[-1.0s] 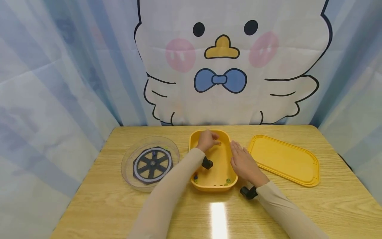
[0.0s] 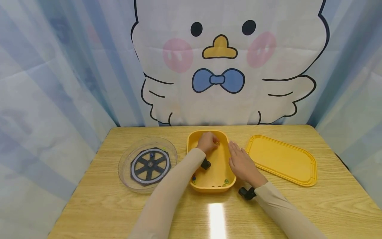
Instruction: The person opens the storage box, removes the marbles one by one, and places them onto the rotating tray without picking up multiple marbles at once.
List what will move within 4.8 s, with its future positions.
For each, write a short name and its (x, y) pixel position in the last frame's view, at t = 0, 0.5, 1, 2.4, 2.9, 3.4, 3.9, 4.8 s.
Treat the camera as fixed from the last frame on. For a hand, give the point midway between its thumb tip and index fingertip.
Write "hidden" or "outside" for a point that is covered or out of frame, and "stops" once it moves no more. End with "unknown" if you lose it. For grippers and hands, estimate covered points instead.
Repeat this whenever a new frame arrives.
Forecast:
clear yellowish glass marble: (217, 144) (217, 145) (218, 145) (205, 146) (179, 143) (164, 150) (162, 155) (159, 158)
left hand: (219, 144) (219, 146) (220, 146) (207, 147) (182, 144) (167, 151) (164, 155) (161, 159)

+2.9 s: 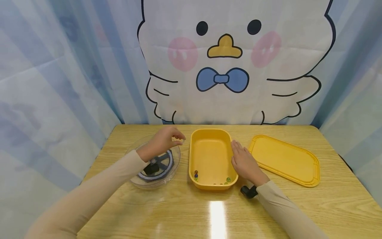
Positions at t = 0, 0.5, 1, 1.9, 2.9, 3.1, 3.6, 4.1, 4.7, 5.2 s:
clear yellowish glass marble: (183, 141) (168, 148) (166, 152) (163, 155) (163, 156) (163, 156) (162, 154) hidden hidden hidden
left hand: (186, 142) (171, 149) (168, 153) (165, 156) (165, 155) (165, 155) (164, 154) (164, 145) (186, 139) (217, 147)

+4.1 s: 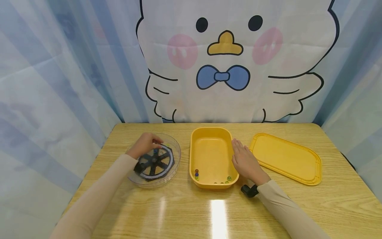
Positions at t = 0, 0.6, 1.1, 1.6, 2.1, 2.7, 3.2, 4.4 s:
green glass marble: (229, 178) (229, 178) (229, 178) (229, 178) (229, 178) (229, 178) (229, 179) (211, 160)
left hand: (164, 144) (186, 138) (217, 146) (229, 164) (230, 175) (231, 179) (230, 180) (213, 160)

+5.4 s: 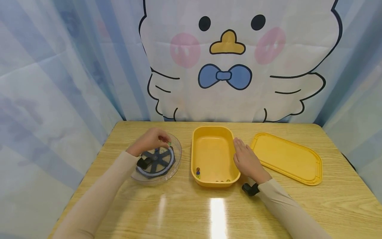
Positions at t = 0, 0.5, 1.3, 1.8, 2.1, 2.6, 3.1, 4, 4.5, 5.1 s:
green glass marble: (169, 145) (152, 142) (146, 146) stops
left hand: (172, 144) (155, 141) (148, 146) (149, 147) (150, 147) (150, 147) (150, 145) (167, 128) (205, 136) (230, 159)

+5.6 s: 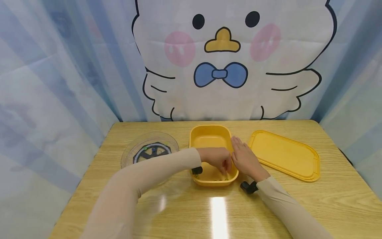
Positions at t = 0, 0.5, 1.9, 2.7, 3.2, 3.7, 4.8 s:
yellow-green glass marble: (226, 179) (225, 178) (224, 176) (212, 156) (182, 150) (158, 151) (148, 155)
left hand: (228, 173) (226, 178) (224, 175) (213, 157) (185, 151) (161, 152) (150, 154)

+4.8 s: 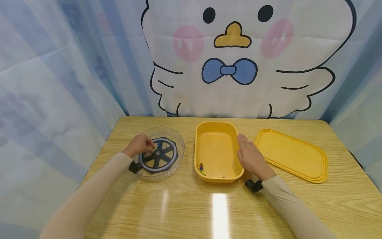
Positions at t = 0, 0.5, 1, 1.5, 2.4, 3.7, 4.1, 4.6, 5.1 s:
left hand: (155, 149) (154, 150) (154, 150) (154, 150) (140, 136) (132, 145) stops

